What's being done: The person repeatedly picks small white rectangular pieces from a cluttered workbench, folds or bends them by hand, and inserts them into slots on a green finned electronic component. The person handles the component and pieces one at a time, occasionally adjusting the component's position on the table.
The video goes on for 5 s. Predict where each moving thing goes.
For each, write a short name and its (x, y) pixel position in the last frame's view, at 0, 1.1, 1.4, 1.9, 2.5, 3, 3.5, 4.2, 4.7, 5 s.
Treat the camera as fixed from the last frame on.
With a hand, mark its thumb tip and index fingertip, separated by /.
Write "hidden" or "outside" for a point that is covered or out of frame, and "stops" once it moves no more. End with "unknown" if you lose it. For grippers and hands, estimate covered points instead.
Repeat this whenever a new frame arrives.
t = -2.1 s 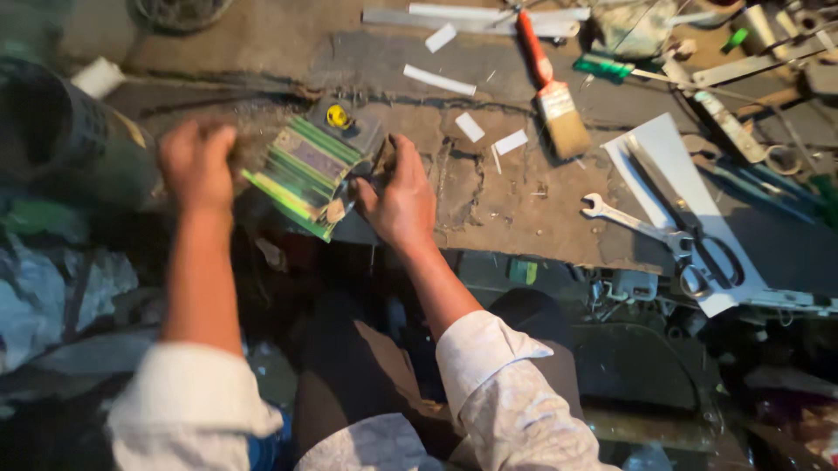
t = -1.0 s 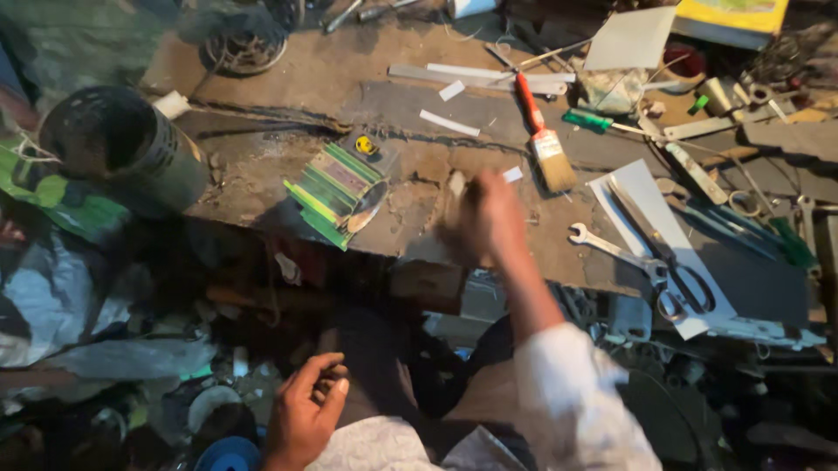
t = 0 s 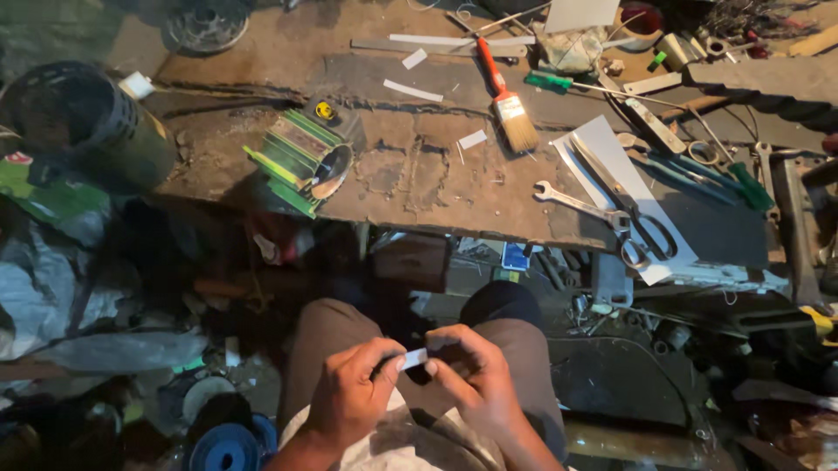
small white rectangular paper piece: (412, 358) (380, 392) (384, 408) hidden hidden hidden hidden (394, 424) (411, 407) (419, 399)
left hand: (400, 359)/(397, 353) (377, 402)/(372, 390) (383, 418)/(378, 408) (381, 459)/(386, 425) (384, 451)/(383, 426) (381, 469)/(387, 439) (383, 459)/(386, 425) (393, 431)/(388, 418) (400, 420)/(398, 418) (413, 404)/(412, 395)
right hand: (427, 366)/(427, 342) (396, 403)/(394, 393) (401, 417)/(398, 405) (413, 446)/(416, 423) (410, 461)/(415, 444) (408, 452)/(415, 430) (419, 448)/(425, 439) (410, 423)/(418, 410) (430, 413)/(432, 413) (446, 392)/(454, 387)

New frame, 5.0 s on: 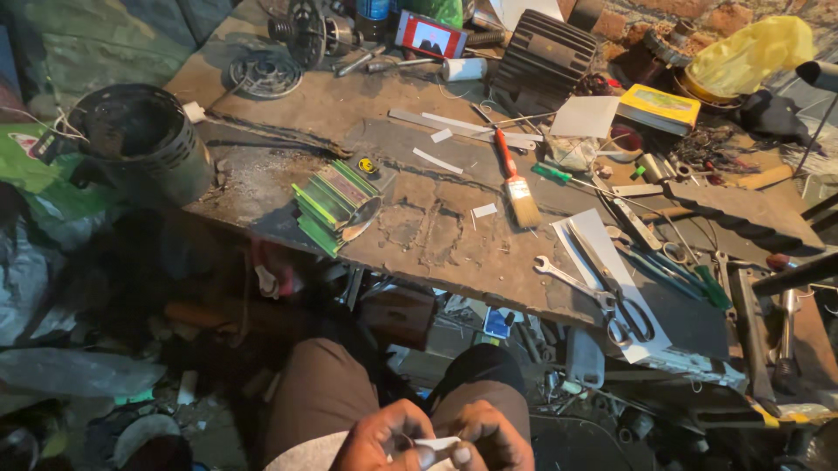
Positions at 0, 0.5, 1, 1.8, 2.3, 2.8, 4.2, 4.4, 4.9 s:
small white rectangular paper piece: (436, 446) (425, 439) (422, 452) (420, 464) hidden hidden hidden outside hidden
left hand: (427, 451)/(425, 443) (410, 445)/(415, 433) (415, 464)/(411, 451) outside/(410, 459) outside outside outside outside outside
right hand: (457, 444)/(464, 439) (448, 454)/(447, 445) (430, 464)/(438, 455) outside/(429, 464) outside outside outside outside outside

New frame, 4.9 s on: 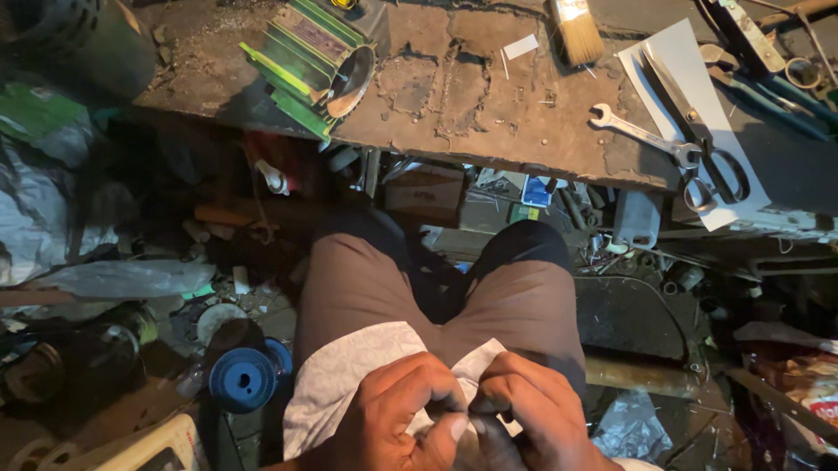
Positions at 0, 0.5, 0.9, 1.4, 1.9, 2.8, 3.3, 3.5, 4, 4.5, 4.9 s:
small white rectangular paper piece: hidden hidden hidden (590, 124) (576, 126) (556, 114) (563, 120) (562, 120) (573, 123) (584, 126) (598, 137)
silver open-ended wrench: (644, 135) (644, 135) (644, 135) (663, 120) (646, 140) hidden hidden hidden (659, 121) (662, 127) (661, 130)
left hand: (456, 428)/(445, 408) (471, 398)/(471, 405) (572, 186)/(584, 175) (595, 137)/(592, 134) (568, 167)/(577, 129) (554, 166)/(564, 119) (555, 165)/(565, 122) (564, 160)/(569, 124) (595, 131)/(595, 123) (586, 107)/(572, 90) (589, 137)/(602, 124)
right hand: (474, 417)/(488, 405) (484, 410)/(494, 401) (621, 189)/(620, 167) (649, 113)/(650, 99) (600, 123)/(618, 121) (579, 123)/(595, 126) (580, 131)/(595, 130) (581, 125)/(598, 126) (623, 90)/(634, 112) (631, 91)/(635, 111) (630, 96)/(634, 118)

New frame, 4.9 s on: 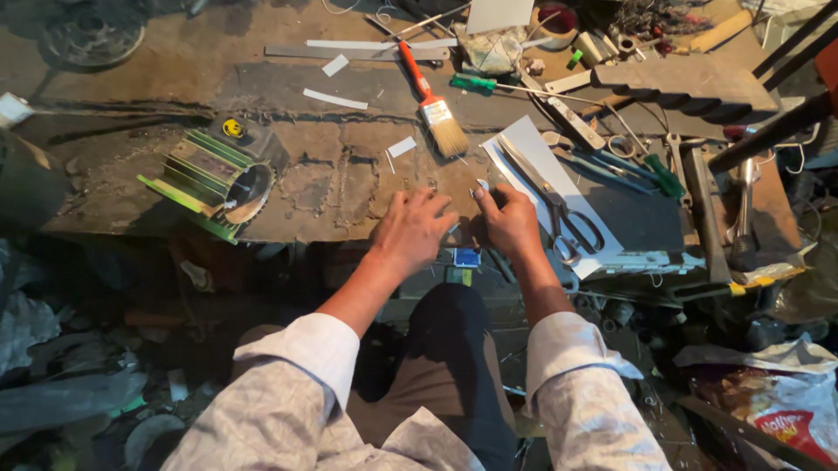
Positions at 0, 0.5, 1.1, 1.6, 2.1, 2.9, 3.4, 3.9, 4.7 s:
small white rectangular paper piece: (452, 225) (443, 218) (445, 217) (435, 214) (427, 215) (428, 215) hidden hidden (314, 328)
silver open-ended wrench: (512, 209) (511, 210) (510, 210) (492, 225) hidden hidden hidden (505, 211) (503, 207)
left hand: (444, 226)/(453, 214) (441, 231)/(439, 226) (457, 259)/(450, 223) (444, 260)/(440, 218) (438, 263)/(438, 218) (429, 246)/(432, 214) (443, 221)/(442, 215) (455, 206)/(456, 200) (313, 327)/(313, 326)
right hand: (475, 189)/(486, 204) (474, 190)/(483, 203) (472, 192)/(481, 203) (450, 216)/(462, 210) (444, 213)/(458, 210) (444, 222)/(458, 218) (452, 214)/(464, 207) (471, 230)/(484, 219) (321, 346)/(309, 321)

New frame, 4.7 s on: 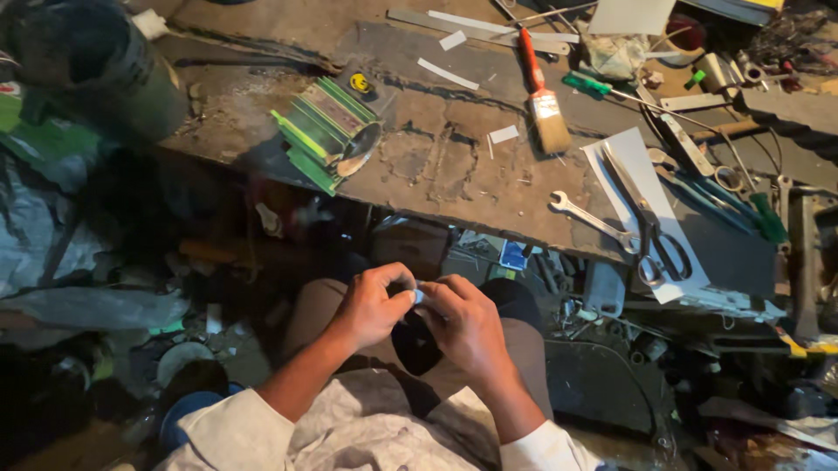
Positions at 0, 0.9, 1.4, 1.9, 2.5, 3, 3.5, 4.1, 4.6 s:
small white rectangular paper piece: (418, 296) (352, 155) hidden hidden hidden hidden hidden hidden hidden
left hand: (412, 294)/(410, 293) (357, 72)/(345, 43) unknown
right hand: (426, 314)/(422, 287) (356, 164)/(363, 160) (337, 144)/(340, 133) (337, 146)/(349, 131) (339, 143)/(351, 135) (348, 141)/(360, 130) (362, 137)/(398, 85) (366, 135)/(408, 86) (366, 138)/(409, 91)

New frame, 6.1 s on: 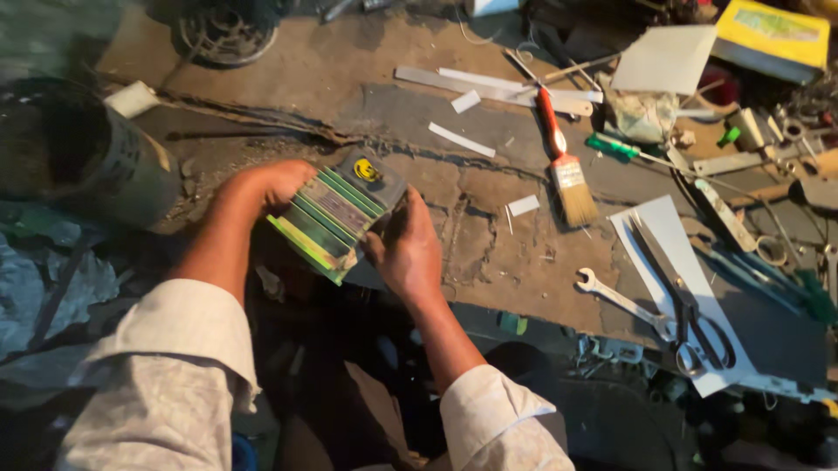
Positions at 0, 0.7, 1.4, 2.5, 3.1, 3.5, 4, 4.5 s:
green finned motor housing: (335, 213) (339, 214) (333, 228) stops
small white rectangular paper piece: (522, 205) (522, 205) (522, 205) (497, 322) (460, 430) (434, 439) (403, 449) outside
left hand: (339, 215)/(339, 215) (326, 142)/(312, 139) (402, 182)/(381, 161) (404, 187)/(384, 166) outside outside outside outside
right hand: (367, 236)/(402, 182) (357, 231)/(390, 182) (448, 220)/(452, 211) (525, 343)/(526, 341) (466, 469)/(474, 470) outside outside outside

